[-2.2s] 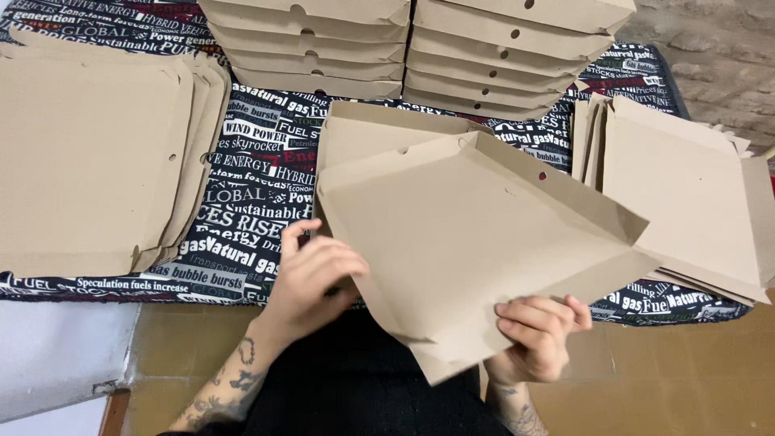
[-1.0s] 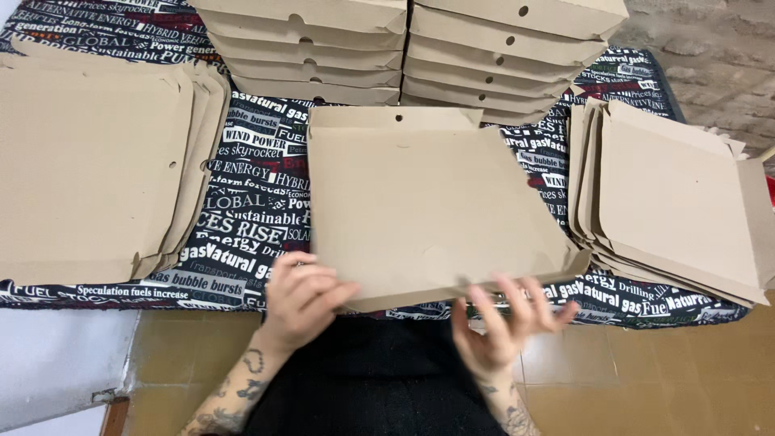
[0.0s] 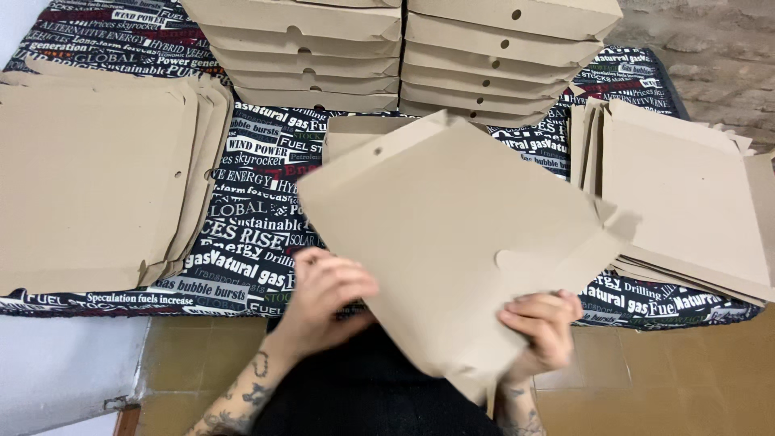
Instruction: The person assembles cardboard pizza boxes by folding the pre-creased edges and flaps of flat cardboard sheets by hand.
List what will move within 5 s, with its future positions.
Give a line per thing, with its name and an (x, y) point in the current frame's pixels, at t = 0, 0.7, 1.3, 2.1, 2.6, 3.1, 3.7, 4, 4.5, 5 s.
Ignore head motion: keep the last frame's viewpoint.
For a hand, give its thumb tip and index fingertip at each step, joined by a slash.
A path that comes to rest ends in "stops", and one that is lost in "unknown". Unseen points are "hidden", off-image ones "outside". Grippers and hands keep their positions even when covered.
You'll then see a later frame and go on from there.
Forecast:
cardboard pizza box lid: (454, 242) (435, 212) (442, 221) (493, 250) (476, 286) (250, 91) (69, 175) (84, 180) stops
cardboard pizza box base: (357, 133) (357, 133) (357, 133) (357, 133) (357, 133) (357, 133) (383, 211) (386, 210) (410, 207) (416, 199)
left hand: (370, 309)/(374, 290) (333, 285)/(331, 279) (372, 324)/(360, 316) (351, 293)/(305, 222) (355, 298)/(360, 282) (164, 281)/(143, 244) (62, 249)/(6, 255) (145, 270)/(79, 257) (352, 289)/(347, 285) (352, 285)/(347, 284)
right hand: (503, 312)/(502, 316) (462, 295)/(495, 294) (468, 297)/(460, 295) (532, 353)/(522, 345) (488, 397)/(500, 386) (500, 288)/(485, 270) (417, 289)/(409, 286) (415, 288)/(409, 286) (428, 288)/(424, 288) (409, 291)/(407, 282)

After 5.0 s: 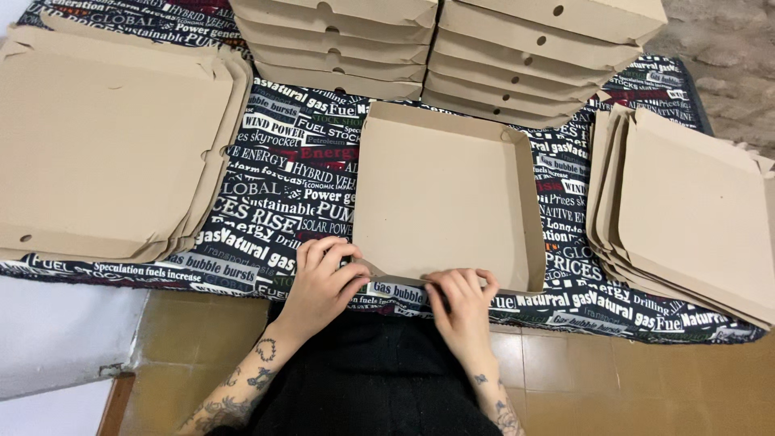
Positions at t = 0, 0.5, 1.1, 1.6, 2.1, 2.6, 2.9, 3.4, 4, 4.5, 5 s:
cardboard pizza box base: (446, 196) (452, 204) (432, 227) (449, 205) (449, 201) (448, 205) (456, 226) (430, 232) (439, 216) (439, 216) (448, 223)
left hand: (369, 278)/(364, 276) (389, 321)/(373, 310) (282, 250)/(263, 225) (384, 308)/(388, 306) (402, 323)/(387, 299) (394, 315)/(388, 311) (376, 307)/(379, 298) (274, 250)/(281, 238) (376, 306)/(381, 299) (376, 321)/(373, 339) (396, 339)/(403, 357)
right hand: (425, 288)/(423, 279) (418, 303)/(404, 301) (530, 328)/(548, 319) (409, 308)/(437, 306) (421, 298)/(415, 295) (420, 299)/(423, 296) (469, 317)/(464, 328) (520, 331)/(540, 311) (419, 304)/(412, 298) (445, 314)/(460, 299) (535, 314)/(541, 289)

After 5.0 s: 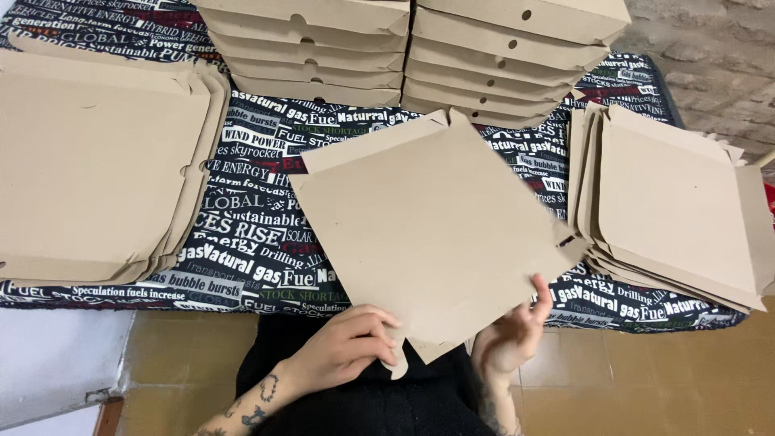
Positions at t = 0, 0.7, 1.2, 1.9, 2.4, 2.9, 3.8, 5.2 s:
cardboard pizza box base: (426, 230) (455, 240) (562, 263) (703, 209) (746, 213) (730, 209) (682, 214) (682, 214)
cardboard pizza box lid: (524, 12) (524, 12) (524, 12) (524, 12) (524, 12) (524, 12) (524, 12) outside
left hand: (386, 347)/(393, 365) (416, 388)/(419, 389) (405, 366)/(428, 355) (407, 360)/(435, 349) (402, 362)/(424, 355) (398, 369)/(411, 357) (401, 369)/(416, 357) (396, 347)/(409, 331)
right hand: (521, 313)/(526, 288) (506, 295)/(525, 289) (613, 334)/(631, 329) (688, 268)/(746, 284) (583, 196)/(592, 201) (586, 184)/(588, 200) (512, 177)/(523, 148) (540, 17)/(523, 31)

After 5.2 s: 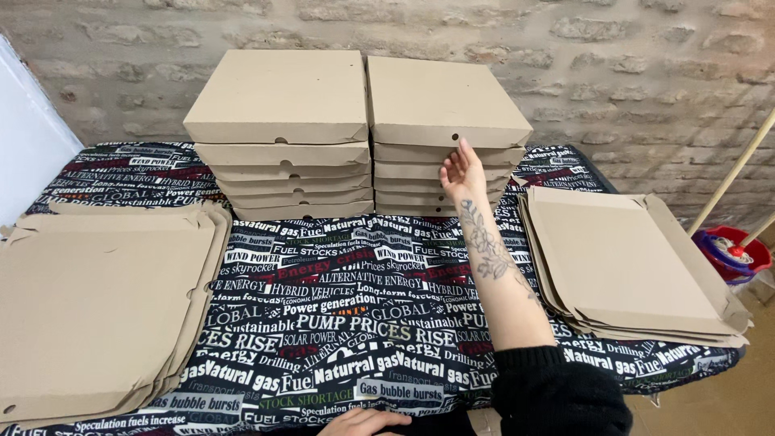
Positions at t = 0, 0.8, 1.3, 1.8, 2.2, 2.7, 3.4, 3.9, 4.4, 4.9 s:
cardboard pizza box lid: (443, 97) (525, 187) (384, 300) (375, 294) (374, 279) (375, 285) (382, 285) (389, 284) (429, 324) (414, 302)
left hand: (399, 434)/(412, 418) (376, 398)/(344, 335) (297, 343)/(296, 312) (267, 334)/(272, 321) (307, 345)/(289, 317) (306, 350)/(288, 311) (321, 334)/(301, 297) (311, 333)/(316, 300) (303, 310)/(317, 289) (296, 310)/(322, 274)
right hand: (462, 138)/(455, 148) (601, 249)/(585, 225) (483, 313)/(471, 304) (470, 295)/(464, 300) (463, 290)/(463, 270) (500, 387)/(504, 351) (494, 365)/(495, 367) (550, 267)/(537, 242) (501, 295)/(528, 253) (447, 364)/(485, 353)

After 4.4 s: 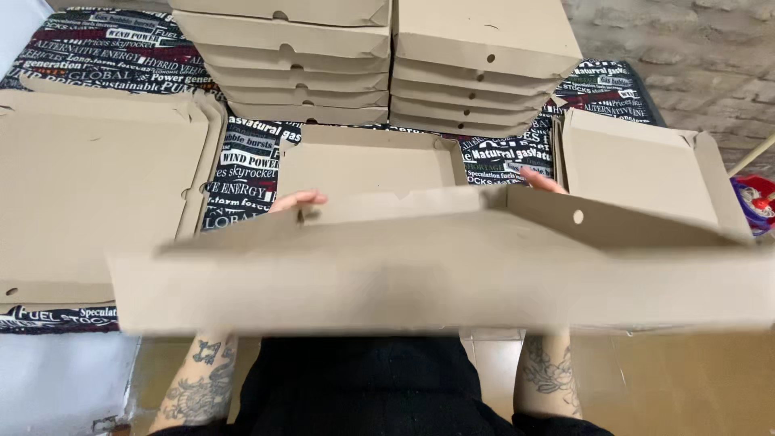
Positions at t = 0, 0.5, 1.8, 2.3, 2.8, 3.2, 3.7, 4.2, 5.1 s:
cardboard pizza box lid: (436, 248) (422, 224) (411, 212) (414, 223) (407, 218) (418, 257) (400, 233) (433, 210) (433, 215)
left hand: (300, 220)/(316, 199) (293, 219)/(322, 183) (372, 310)/(349, 320) (367, 306)/(345, 325) (371, 313)/(359, 330) (368, 353)/(367, 309) (262, 260)/(248, 260) (338, 284)/(353, 278) (375, 325)/(369, 319)
right hand: (522, 226)/(563, 181) (452, 294)/(498, 290) (394, 314)/(383, 292) unknown

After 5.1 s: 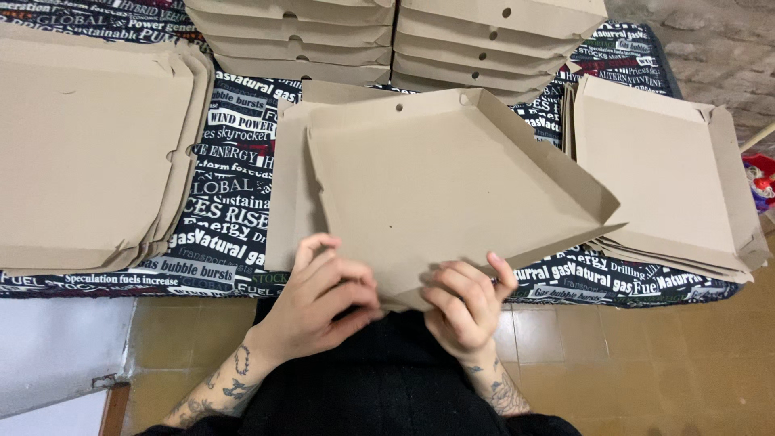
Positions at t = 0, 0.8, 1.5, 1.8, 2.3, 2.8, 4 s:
cardboard pizza box lid: (446, 194) (411, 194) (434, 186) (432, 182) (446, 204) (435, 235) (435, 202)
left hand: (381, 308)/(375, 301) (273, 251)/(284, 254) (361, 289)/(362, 266) (360, 282)/(358, 280) (343, 278)/(351, 258) (280, 240)/(297, 246) (355, 291)/(342, 289)
right hand: (433, 280)/(424, 291) (505, 274)/(595, 288) (406, 265)/(388, 256) (408, 267)/(382, 258) (452, 285)/(442, 297) (515, 333)/(554, 302) (459, 282)/(462, 276)

